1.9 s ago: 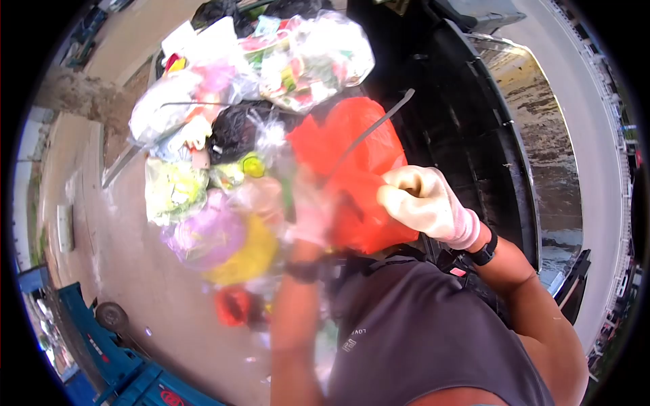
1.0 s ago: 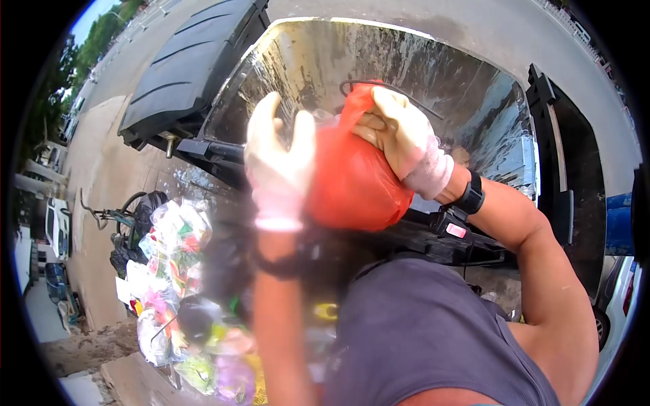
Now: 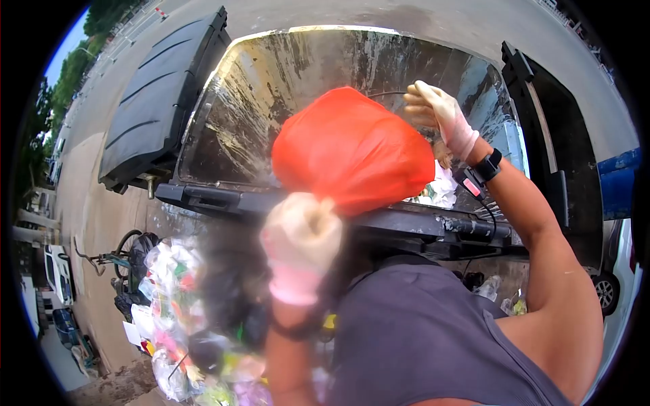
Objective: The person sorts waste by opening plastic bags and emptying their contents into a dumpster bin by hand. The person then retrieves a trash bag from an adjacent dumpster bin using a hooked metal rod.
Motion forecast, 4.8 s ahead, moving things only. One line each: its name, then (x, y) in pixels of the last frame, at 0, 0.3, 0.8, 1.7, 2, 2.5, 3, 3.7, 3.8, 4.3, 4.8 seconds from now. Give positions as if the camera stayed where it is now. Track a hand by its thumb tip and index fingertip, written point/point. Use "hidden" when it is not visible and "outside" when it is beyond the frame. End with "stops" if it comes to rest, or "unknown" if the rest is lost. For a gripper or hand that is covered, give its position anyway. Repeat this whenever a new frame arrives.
red plastic bag: (350, 150) (348, 145) (370, 115) (351, 113) (375, 123) (377, 111) (273, 130) (254, 184) (254, 199) (238, 212) (240, 225)
grey cloth bag: hidden hidden hidden hidden hidden hidden (328, 126) (314, 151) (320, 148) (370, 88) (380, 127)
left hand: (322, 204)/(311, 227) (306, 174)/(301, 190) (287, 90)/(291, 111) (279, 88)/(287, 91) (305, 99)/(288, 84) (351, 100)/(346, 95) (227, 140)/(242, 122) (221, 237)/(222, 222) (209, 250)/(211, 231) (194, 261)/(196, 241) (219, 269)/(198, 260)
right hand: (421, 82)/(410, 93) (422, 151)/(435, 162) (446, 53)/(437, 57) (406, 57)/(402, 67) (396, 71)/(394, 81) (401, 60)/(388, 58) (355, 124)/(351, 110) (315, 138)/(310, 138) (330, 124)/(327, 124) (393, 88)/(394, 83) (406, 140)/(409, 139)

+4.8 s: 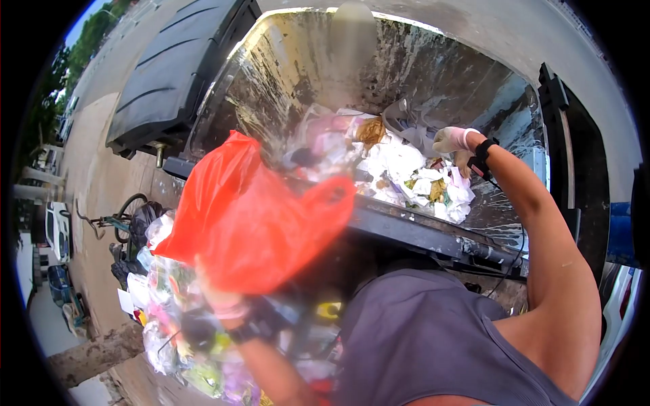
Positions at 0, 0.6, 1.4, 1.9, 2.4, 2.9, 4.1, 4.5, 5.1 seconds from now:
red plastic bag: (254, 218) (238, 270) (345, 383) (365, 392) (366, 383) stops
light green plastic bag: (203, 378) (203, 378) (203, 378) (203, 378) (203, 378) (203, 378) (187, 380) (202, 363) (249, 331)
left hand: (226, 260)/(204, 248) (226, 305)/(211, 298) (353, 399)/(355, 395) (381, 405)/outside (275, 405)/outside (209, 378)/(196, 386) (187, 397)/(184, 395) (209, 375)/(204, 371) (269, 341)/(265, 334)
right hand: (436, 147)/(438, 146) (416, 153)/(412, 146) (303, 195)/(292, 168) (314, 176)/(311, 147) (309, 191)/(306, 162) (315, 184)/(311, 155) (310, 191)/(309, 162) (260, 244)/(242, 227) (266, 327)/(266, 311)

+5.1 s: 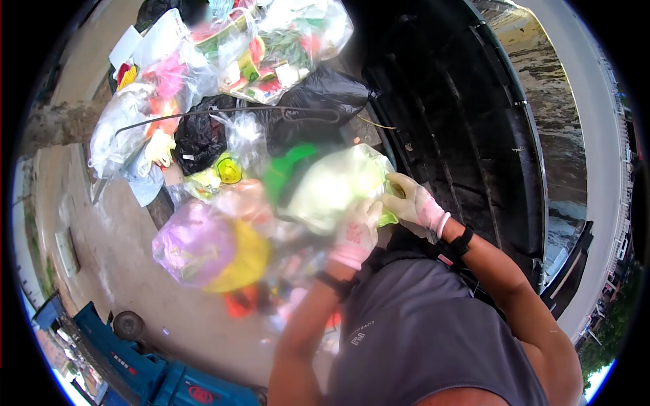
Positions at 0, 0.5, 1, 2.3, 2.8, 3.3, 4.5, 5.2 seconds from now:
light green plastic bag: (340, 186) (344, 184) (338, 180) (348, 187) (351, 188) (359, 186) (341, 190) (455, 183)
left hand: (372, 218)/(379, 207) (357, 217)/(350, 193) (318, 215)/(306, 203) (344, 251)/(343, 249) (357, 249)/(359, 253) (357, 250)/(361, 249) (299, 223)/(297, 203) (454, 150)/(479, 78)
right hand: (387, 199)/(389, 179) (386, 166)/(383, 161) (382, 140)/(380, 136) (407, 144)/(401, 135) (415, 154)/(410, 145) (401, 232)/(388, 228) (422, 216)/(423, 214) (547, 237)/(555, 231)

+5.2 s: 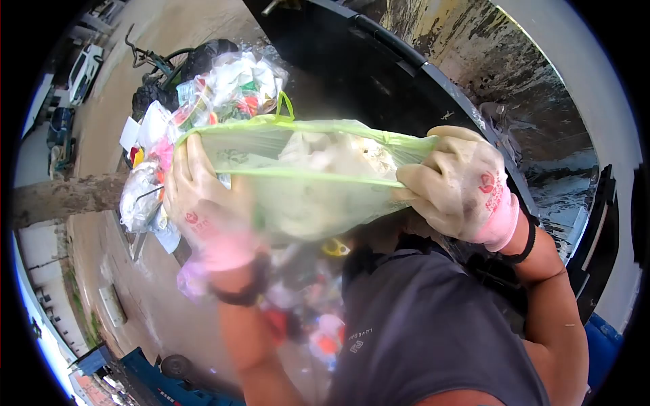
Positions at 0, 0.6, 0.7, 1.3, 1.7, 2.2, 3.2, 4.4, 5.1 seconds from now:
light green plastic bag: (310, 178) (545, 110) (524, 106) (554, 100) (544, 102) (597, 130) (587, 104) (556, 91) (549, 96)
left hand: (228, 164)/(195, 131) outside (489, 13)/outside (540, 160)/(532, 161) (578, 104)/(568, 106) (604, 94)/(599, 96) unknown
right hand: (410, 190)/(416, 177) (610, 92)/(601, 80) (603, 90)/(596, 82) (583, 77)/(578, 75) (551, 101)/(545, 97) (546, 183)/(537, 177) (617, 149)/(608, 146) (585, 131)/(582, 142) (584, 118)/(578, 126)

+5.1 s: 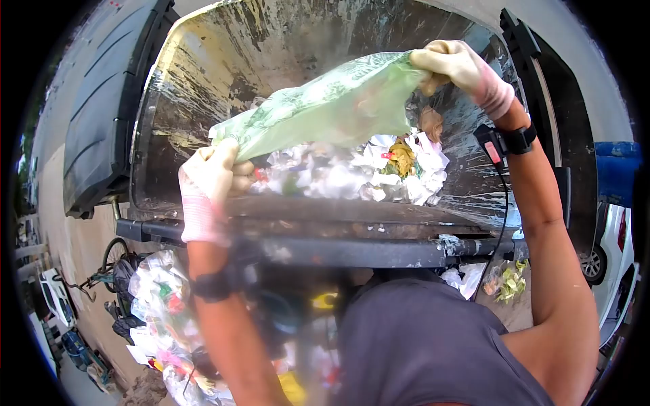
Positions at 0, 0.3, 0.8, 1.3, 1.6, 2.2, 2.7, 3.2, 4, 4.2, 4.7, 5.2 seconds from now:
light green plastic bag: (325, 105) (321, 109) (251, 112) (250, 70) (249, 116) (228, 162) (218, 162) (217, 162) (201, 183) (200, 184) (211, 174) (205, 171)
clear bag with dark grey plastic: hidden hidden hidden hidden (332, 110) (332, 110) (366, 112) (384, 112) (383, 190) (387, 201) (393, 179) (370, 97)
left hand: (230, 140)/(240, 153) (223, 143)/(235, 151) (183, 163)/(170, 159) (210, 185)/(203, 181) (195, 192)/(196, 191) (184, 225)/(182, 212) (185, 215)/(184, 210) (187, 209)/(185, 204) (186, 207)/(180, 202) (187, 207)/(181, 203) (187, 208)/(181, 201) (184, 228)/(172, 222)
right hand: (418, 49)/(419, 69) (411, 54)/(412, 70) (356, 59)/(347, 54) (214, 177)/(236, 164) (336, 95)/(332, 96) (344, 126)/(355, 120) (378, 127)/(384, 125) (393, 115)/(404, 115) (389, 201)/(396, 187) (383, 192)/(394, 187) (414, 181)/(398, 166) (407, 116)/(397, 112)

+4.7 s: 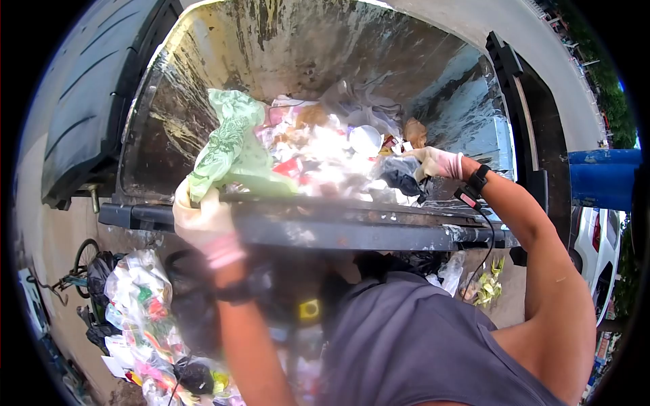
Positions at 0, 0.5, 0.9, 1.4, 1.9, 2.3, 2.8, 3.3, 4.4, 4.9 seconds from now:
light green plastic bag: (236, 147) (224, 147) (210, 178) (184, 199) (219, 170) (165, 126) (190, 141) (183, 152) stops
clear bag with dark grey plastic: (398, 175) (390, 96) (296, 75) (207, 235) (211, 227) (163, 196) (180, 192) (175, 205) stops
left hand: (204, 182)/(196, 174) (194, 207)/(181, 198) (185, 316)/(177, 283) (229, 286)/(222, 260) (236, 267)/(224, 244) (188, 231)/(172, 213) (186, 218)/(184, 195) (173, 232)/(174, 206) (172, 227)/(171, 208) (172, 235)/(171, 212)
right hand: (416, 178)/(400, 164) (422, 116)/(413, 111) (354, 105)/(346, 93) (239, 259)/(206, 241) (257, 265)/(234, 262) (346, 116)/(335, 110) (348, 191)/(337, 185) (339, 182)/(347, 195) (320, 154)/(320, 157) (348, 197)/(346, 195)

